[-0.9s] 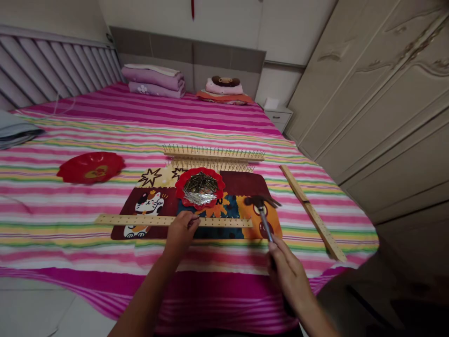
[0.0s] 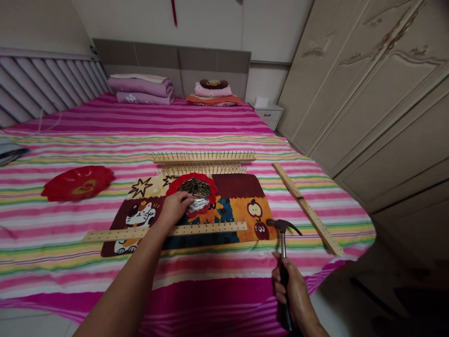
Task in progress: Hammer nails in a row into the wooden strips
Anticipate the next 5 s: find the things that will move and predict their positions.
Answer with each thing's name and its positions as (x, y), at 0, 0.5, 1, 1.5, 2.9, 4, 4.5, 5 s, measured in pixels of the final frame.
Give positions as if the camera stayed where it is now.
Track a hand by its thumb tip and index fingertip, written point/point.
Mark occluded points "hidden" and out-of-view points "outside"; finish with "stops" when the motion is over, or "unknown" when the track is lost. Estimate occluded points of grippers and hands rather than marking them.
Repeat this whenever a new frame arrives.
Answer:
claw hammer with black grip: (283, 258) (284, 258) (284, 259) (284, 259) (239, 245) (282, 263) stops
small metal nail: hidden (172, 219) (178, 225) (180, 224) (184, 227) hidden hidden hidden
left hand: (193, 198)/(193, 202) (175, 220)/(172, 216) (181, 224)/(177, 223) (183, 221)/(182, 222) (183, 228)/(184, 228) (184, 204)/(183, 206) (176, 226)/(172, 226) (176, 228)/(176, 228)
right hand: (283, 255)/(274, 252) (282, 256)/(274, 253) (281, 256)/(274, 253) (282, 256)/(274, 253) (241, 251)/(234, 245) (281, 259)/(273, 257) (280, 260)/(272, 259) (280, 263)/(272, 260)

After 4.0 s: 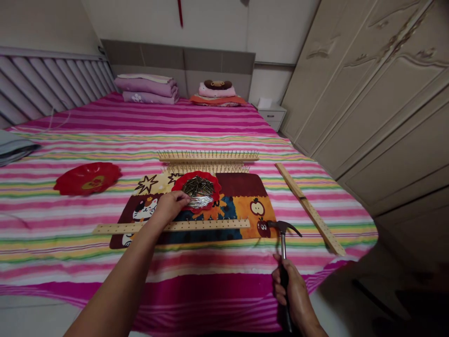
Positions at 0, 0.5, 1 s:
left hand: (189, 200)/(188, 202) (181, 221)/(177, 221) (181, 223)/(181, 223)

